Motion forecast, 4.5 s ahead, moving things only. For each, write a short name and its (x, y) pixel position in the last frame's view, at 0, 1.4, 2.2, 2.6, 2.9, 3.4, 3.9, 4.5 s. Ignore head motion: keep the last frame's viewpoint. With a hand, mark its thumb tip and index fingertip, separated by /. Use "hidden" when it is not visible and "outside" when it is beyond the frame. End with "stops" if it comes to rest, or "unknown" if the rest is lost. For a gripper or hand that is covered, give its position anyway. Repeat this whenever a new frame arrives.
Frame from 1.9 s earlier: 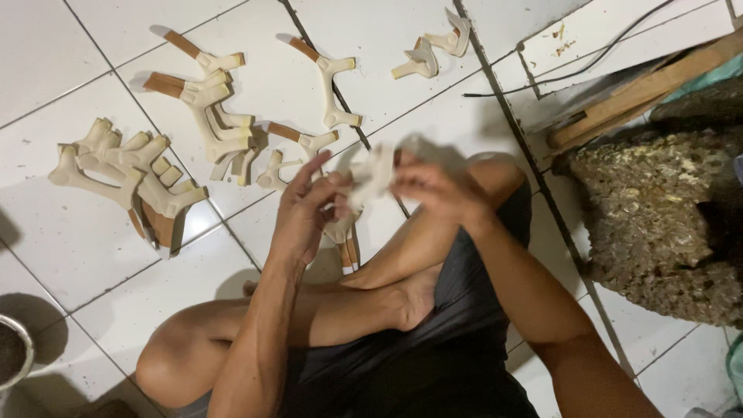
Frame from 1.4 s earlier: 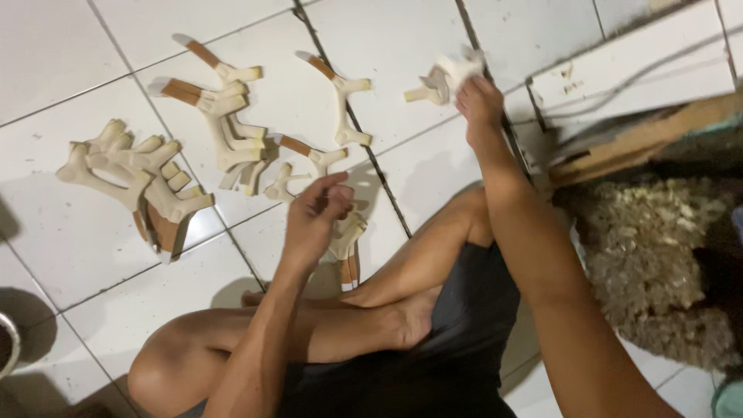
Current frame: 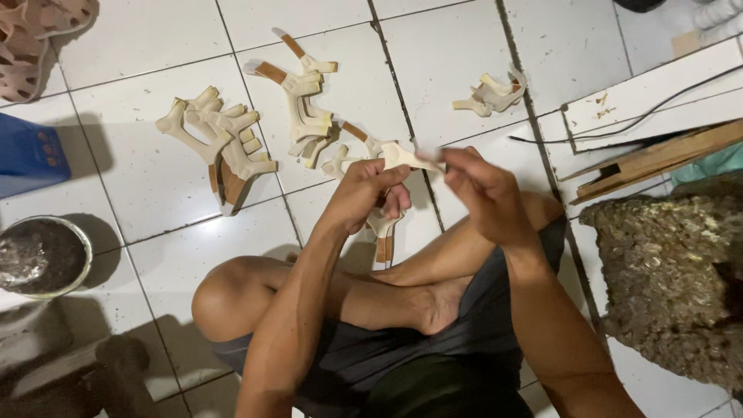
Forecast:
cream sandal strap with brown tab: (404, 159) (415, 175) (409, 172) (410, 172) (426, 165) (411, 202) (417, 194) (417, 196)
left hand: (402, 171)/(410, 179) (393, 175)/(395, 148) (402, 186)/(404, 158) (400, 186)/(398, 161) (425, 207)/(428, 167) (401, 182)/(407, 162) (401, 179)/(405, 169) (395, 178)/(399, 172)
right hand: (447, 172)/(431, 156) (426, 191)/(434, 157) (421, 183)/(438, 145) (417, 193)/(428, 161) (427, 189)/(424, 172) (421, 218)/(423, 203) (435, 182)/(433, 171) (432, 189)/(430, 177)

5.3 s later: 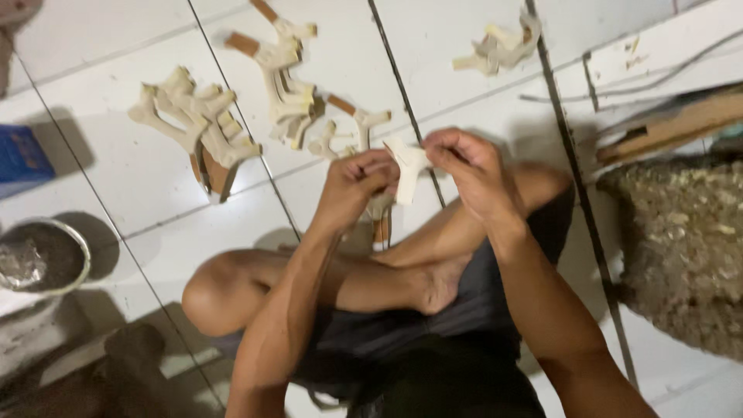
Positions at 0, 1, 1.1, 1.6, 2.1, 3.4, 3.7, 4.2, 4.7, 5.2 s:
cream sandal strap with brown tab: (409, 165) (402, 167) (396, 151) (395, 157) (400, 162) (403, 156) (407, 157) (407, 151) (429, 143) (508, 33)
left hand: (390, 169)/(400, 156) (388, 160)/(397, 146) (383, 157)/(380, 132) (375, 151)/(383, 149) (396, 167)/(399, 168) (402, 173)/(405, 174) (402, 171)/(404, 173) (399, 169)/(400, 170) (394, 168)/(380, 128) (354, 138)/(343, 118)
right hand: (431, 150)/(427, 147) (423, 149)/(417, 140) (437, 139)/(424, 125) (426, 149)/(418, 136) (425, 155)/(419, 151) (429, 153)/(429, 140) (431, 154)/(431, 134) (437, 147)/(439, 125) (448, 164)/(441, 161) (514, 49)/(513, 45)

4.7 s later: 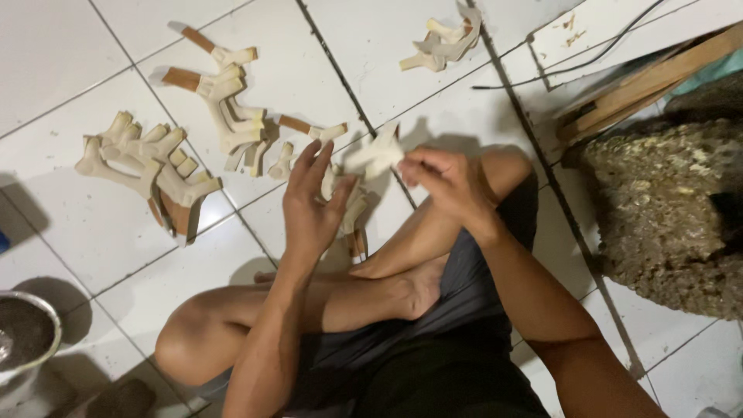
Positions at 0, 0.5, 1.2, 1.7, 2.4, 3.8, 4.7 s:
cream sandal strap with brown tab: (378, 152) (448, 27) stops
cream sandal strap with brown tab: (322, 136) (322, 136) (328, 155) (347, 176) (257, 127) (307, 307) (348, 298)
left hand: (351, 181)/(331, 143) (308, 156)/(294, 137) (334, 203)/(338, 187) (326, 154)/(336, 145) (246, 134)/(263, 146) (335, 218)/(329, 181) (354, 236)/(343, 198)
right hand: (407, 167)/(401, 165) (459, 40)/(457, 37) (339, 120)/(338, 106) (384, 160)/(377, 158) (325, 98)/(304, 81) (364, 219)/(376, 130) (374, 233)/(369, 153)

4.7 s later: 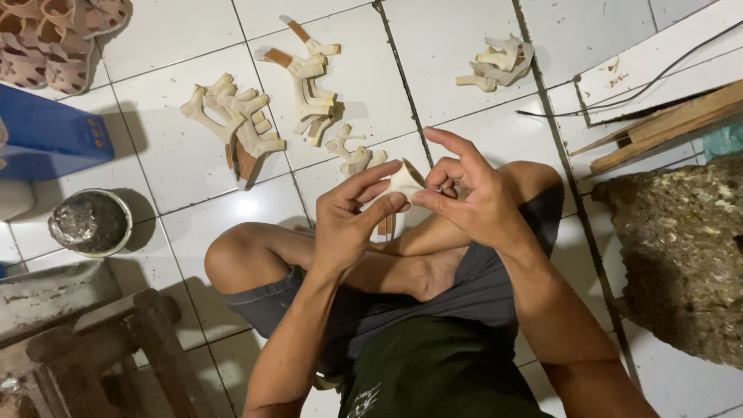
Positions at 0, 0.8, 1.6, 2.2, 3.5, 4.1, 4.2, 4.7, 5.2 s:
cream sandal strap with brown tab: (405, 181) (414, 178) (423, 168) (426, 199) (558, 62) (544, 46) stops
left hand: (397, 200)/(395, 169) (395, 199)/(387, 163) (420, 227)/(407, 194) (398, 186)/(404, 180) (379, 209)/(372, 194) (358, 169)/(353, 157) (342, 159)/(337, 150) (350, 167)/(352, 167) (370, 199)/(374, 181)
right hand: (415, 200)/(427, 130) (420, 205)/(425, 195) (425, 206)/(427, 198) (432, 200)/(429, 185) (568, 71)/(561, 73) (526, 90)/(529, 87) (502, 102)/(504, 100) (377, 197)/(378, 185) (354, 148)/(357, 140)

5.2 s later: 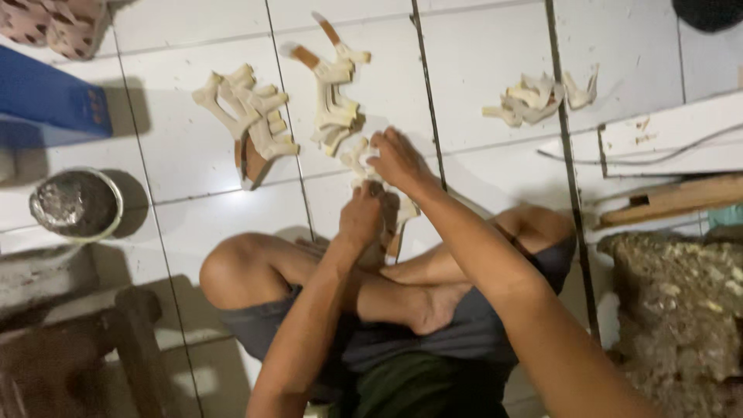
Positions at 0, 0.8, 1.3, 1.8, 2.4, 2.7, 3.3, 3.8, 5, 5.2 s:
cream sandal strap with brown tab: (392, 207) (393, 199) (400, 178) (485, 139) (430, 188) (436, 209) (439, 214) (445, 226) (427, 203) (427, 203)
left hand: (376, 213)/(383, 195) (381, 199)/(379, 196) (394, 195)/(395, 182) (413, 203)/(408, 185) (406, 185)/(407, 197) (417, 220)/(417, 228) (408, 224)/(413, 234) (425, 216)/(439, 218) (414, 189)/(418, 188) (410, 189)/(415, 185)
right hand: (367, 159)/(372, 150) (417, 205)/(407, 183) (408, 172)/(415, 152) (520, 135)/(514, 120) (488, 186)/(485, 174) (465, 225)/(473, 179) (450, 224)/(467, 170) (454, 214)/(465, 177) (450, 198)/(448, 184) (451, 195)/(446, 183)

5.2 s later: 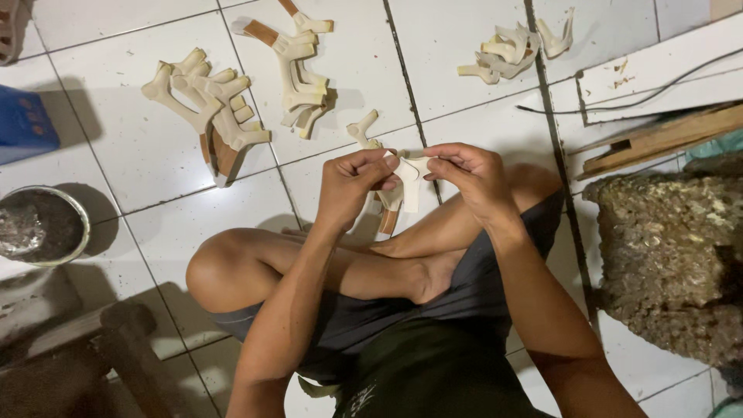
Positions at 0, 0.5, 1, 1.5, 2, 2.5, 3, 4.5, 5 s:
cream sandal strap with brown tab: (410, 174) (415, 181) (414, 181) (432, 81) (434, 41) stops
cream sandal strap with brown tab: (390, 204) (390, 204) (390, 204) (390, 204) (390, 204) (383, 179) (402, 158) (415, 198) (416, 200)
left hand: (389, 161)/(394, 156) (385, 167)/(390, 164) (384, 170)/(390, 168) (365, 152)/(361, 138) (377, 158)/(372, 148) (337, 138)/(342, 138) (386, 183)/(385, 177) (386, 195)/(390, 210) (387, 198)/(393, 211)
right hand: (433, 162)/(426, 150) (432, 172)/(427, 159) (430, 179)/(425, 167) (439, 83)/(438, 83) (435, 50)/(435, 51) (378, 192)/(385, 184) (402, 160)/(405, 159) (431, 194)/(432, 157) (418, 200)/(426, 152)

